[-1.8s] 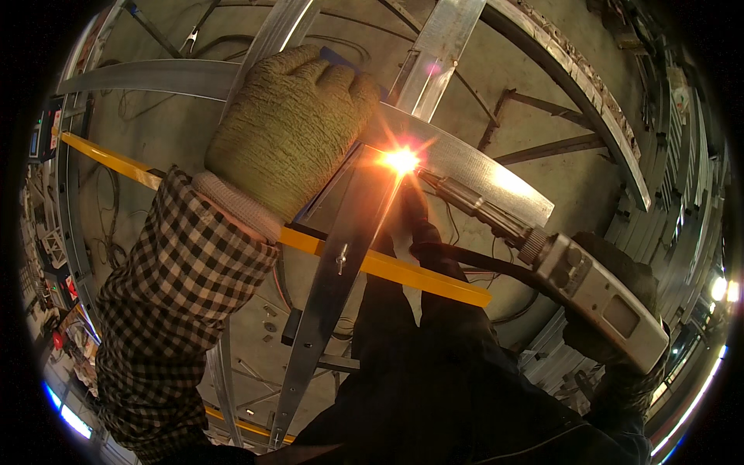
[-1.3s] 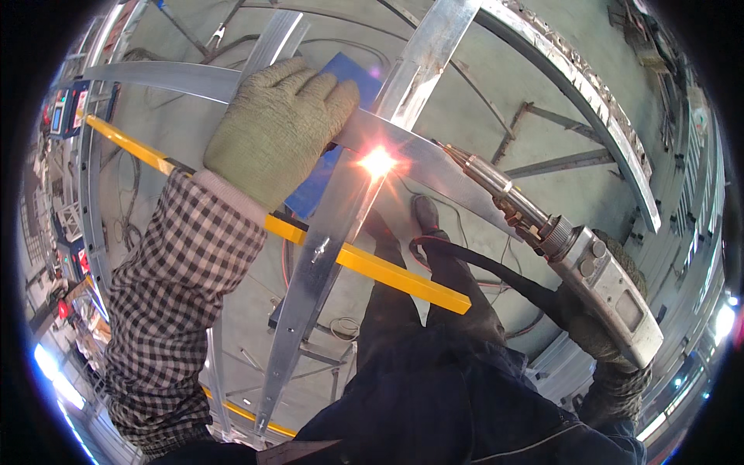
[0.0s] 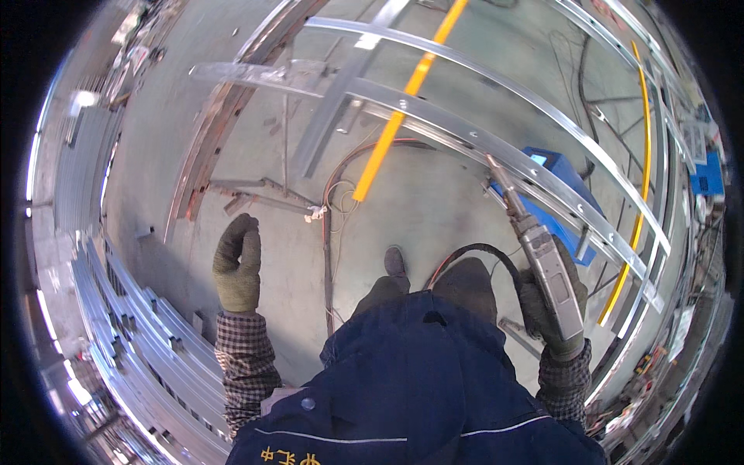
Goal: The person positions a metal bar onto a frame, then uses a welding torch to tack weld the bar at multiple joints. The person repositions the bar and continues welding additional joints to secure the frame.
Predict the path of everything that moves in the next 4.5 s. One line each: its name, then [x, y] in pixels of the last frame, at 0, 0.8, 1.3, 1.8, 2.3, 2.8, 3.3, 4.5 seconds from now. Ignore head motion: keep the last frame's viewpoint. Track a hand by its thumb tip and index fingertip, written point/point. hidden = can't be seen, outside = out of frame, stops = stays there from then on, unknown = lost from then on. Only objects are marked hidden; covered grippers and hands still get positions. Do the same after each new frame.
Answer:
silver laser welding torch: [546, 270] [474, 216] [410, 216] [391, 225] [344, 210] [344, 204] [343, 205] [341, 192]
left hand: [256, 236]/[250, 220] [295, 192]/[292, 180] [338, 130]/[342, 100] [340, 139]/[354, 110] [327, 176]/[337, 178] [326, 175]/[336, 175] [323, 180]/[335, 178] [323, 178]/[336, 165]
right hand: [523, 288]/[548, 243] [444, 234]/[468, 195] [373, 224]/[420, 191] [354, 226]/[406, 199] [302, 200]/[369, 201] [300, 196]/[366, 194] [299, 201]/[361, 190] [305, 181]/[354, 177]

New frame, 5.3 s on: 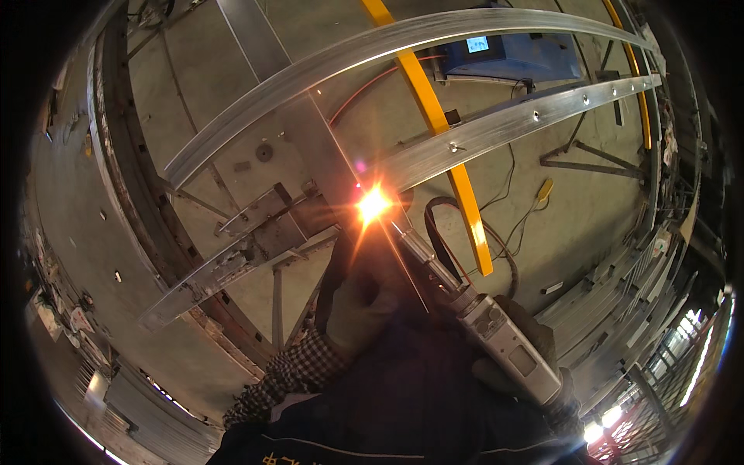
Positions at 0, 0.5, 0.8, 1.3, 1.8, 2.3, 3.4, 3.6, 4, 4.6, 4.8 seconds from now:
silver laser welding torch: [503, 343] [507, 355] [528, 359] [521, 377] [404, 430] [320, 443] [319, 419] [284, 410] [234, 380] [240, 355] [245, 348]
left hand: [396, 284]/[385, 268] [387, 271]/[383, 252] [378, 259]/[374, 240] [432, 323]/[425, 304] [430, 337]/[429, 316] [349, 390]/[345, 372] [363, 416]/[355, 402] [345, 424]/[339, 413] [335, 429]/[334, 419] [270, 412]/[270, 404] [243, 399]/[244, 390]
right hand: [469, 370]/[479, 301] [482, 378]/[493, 322] [511, 381]/[517, 335] [520, 384]/[508, 363] [417, 430]/[382, 426] [351, 435]/[315, 429] [367, 411]/[340, 401] [333, 406]/[307, 397] [279, 380]/[255, 369] [275, 363]/[263, 352] [280, 358]/[271, 344]

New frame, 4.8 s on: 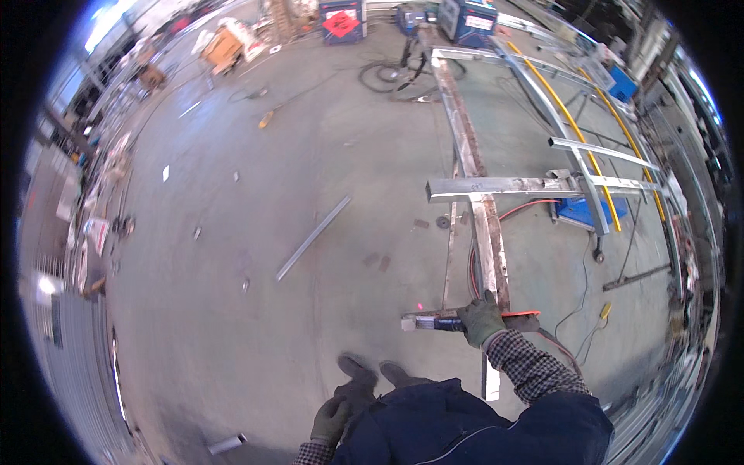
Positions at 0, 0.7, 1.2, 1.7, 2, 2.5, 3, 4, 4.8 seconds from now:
silver laser welding torch with brass wire feeder: [405, 60] [405, 60] [405, 60] [405, 60] [405, 60] [404, 74] [381, 41] [516, 21] [500, 28]
left hand: [345, 402]/[343, 397] [291, 222]/[292, 223] [262, 183]/[265, 189] [283, 109]/[281, 113] [317, 51]/[316, 56] [324, 46]/[320, 49] [415, 17]/[413, 20] [493, 24]/[491, 28] [500, 31]/[496, 39]
right hand: [470, 331]/[465, 317] [413, 308]/[425, 306] [394, 141]/[403, 146] [376, 79]/[382, 90] [412, 67]/[400, 80] [401, 82]/[405, 85] [382, 55]/[380, 58] [492, 10]/[497, 17] [503, 28]/[501, 34]

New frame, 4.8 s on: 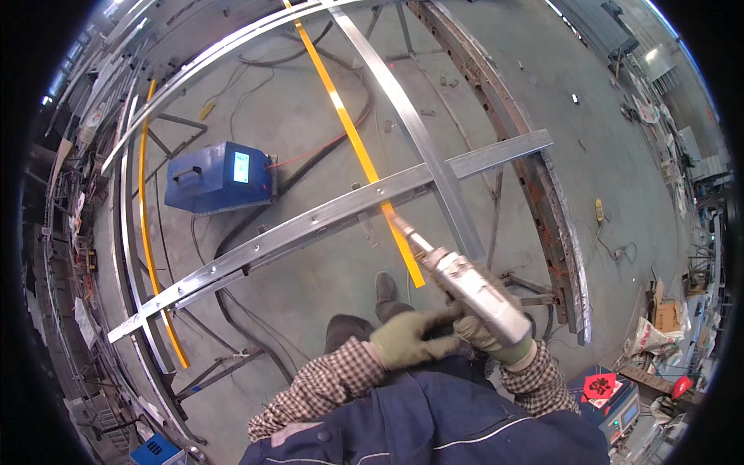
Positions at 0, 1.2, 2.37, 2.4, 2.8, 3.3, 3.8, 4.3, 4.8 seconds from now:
silver laser welding torch with brass wire feeder: [474, 293] [523, 260] [498, 132] [495, 131] [484, 130] [491, 127] [496, 128] [502, 131] [515, 159]
left hand: [449, 342]/[449, 320] [366, 226]/[361, 195] [341, 239]/[340, 209] [341, 240]/[340, 209] [343, 239]/[342, 209] [346, 237]/[343, 209] [346, 239]/[344, 210] [348, 238]/[345, 209] [384, 207]/[378, 194]
right hand: [460, 320]/[460, 283] [496, 263]/[498, 252] [490, 143]/[492, 150] [486, 141]/[488, 148] [472, 138]/[477, 147] [483, 136]/[489, 144] [486, 139]/[494, 146] [495, 142]/[500, 146] [505, 171]/[507, 175]

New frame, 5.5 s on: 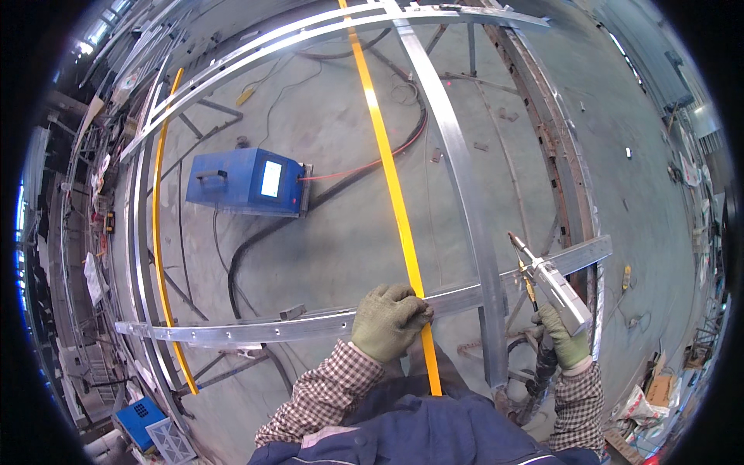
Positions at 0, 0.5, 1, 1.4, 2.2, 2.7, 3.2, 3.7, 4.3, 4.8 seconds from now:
silver laser welding torch with brass wire feeder: [558, 293] [560, 290] [560, 293] [558, 294] [619, 300] [625, 326] [632, 322] stops
left hand: [429, 316]/[422, 308] [426, 319]/[420, 306] [427, 316]/[420, 307] [424, 316]/[417, 305] [403, 333]/[383, 289] [409, 271]/[389, 249] [429, 248]/[417, 241] [433, 251]/[421, 246] [415, 238]/[409, 231] [367, 262]/[355, 242]
right hand: [542, 311]/[544, 299] [543, 307]/[542, 302] [540, 307]/[536, 307] [540, 306]/[535, 311] [613, 308]/[601, 307] [623, 315]/[617, 318] [626, 311]/[618, 319] [624, 302]/[619, 307] [627, 316]/[624, 318] [627, 312]/[625, 313]

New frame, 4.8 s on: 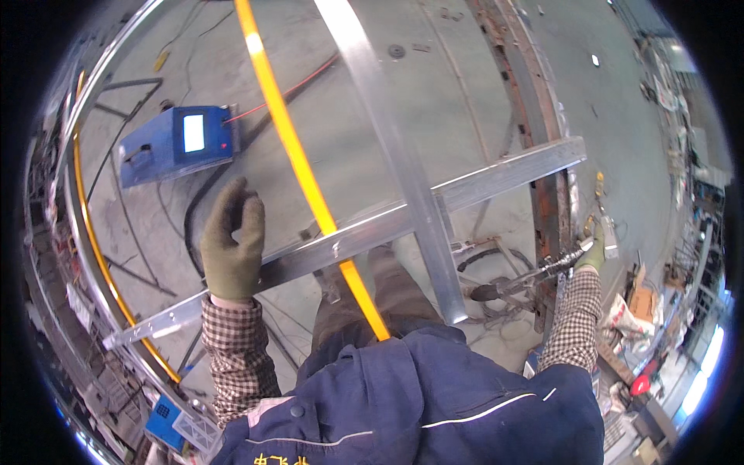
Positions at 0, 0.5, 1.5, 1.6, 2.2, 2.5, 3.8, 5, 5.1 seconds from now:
silver laser welding torch with brass wire feeder: [607, 235] [612, 252] [255, 296] [226, 289] [206, 347] [241, 367] [367, 374] [419, 331] [422, 330]
left hand: [256, 203]/[244, 184] [305, 233]/[291, 218] [150, 358]/[144, 359] [152, 355]/[146, 356] [137, 353]/[128, 347] [178, 334]/[145, 303] [193, 307]/[165, 269] [349, 193]/[370, 164] [348, 193]/[370, 165]
right hand: [598, 224]/[596, 224] [611, 232]/[602, 220] [264, 324]/[270, 302] [236, 316]/[242, 295] [212, 356]/[221, 342] [238, 369]/[245, 353] [338, 375]/[354, 359] [391, 341]/[423, 301] [390, 340]/[420, 304]

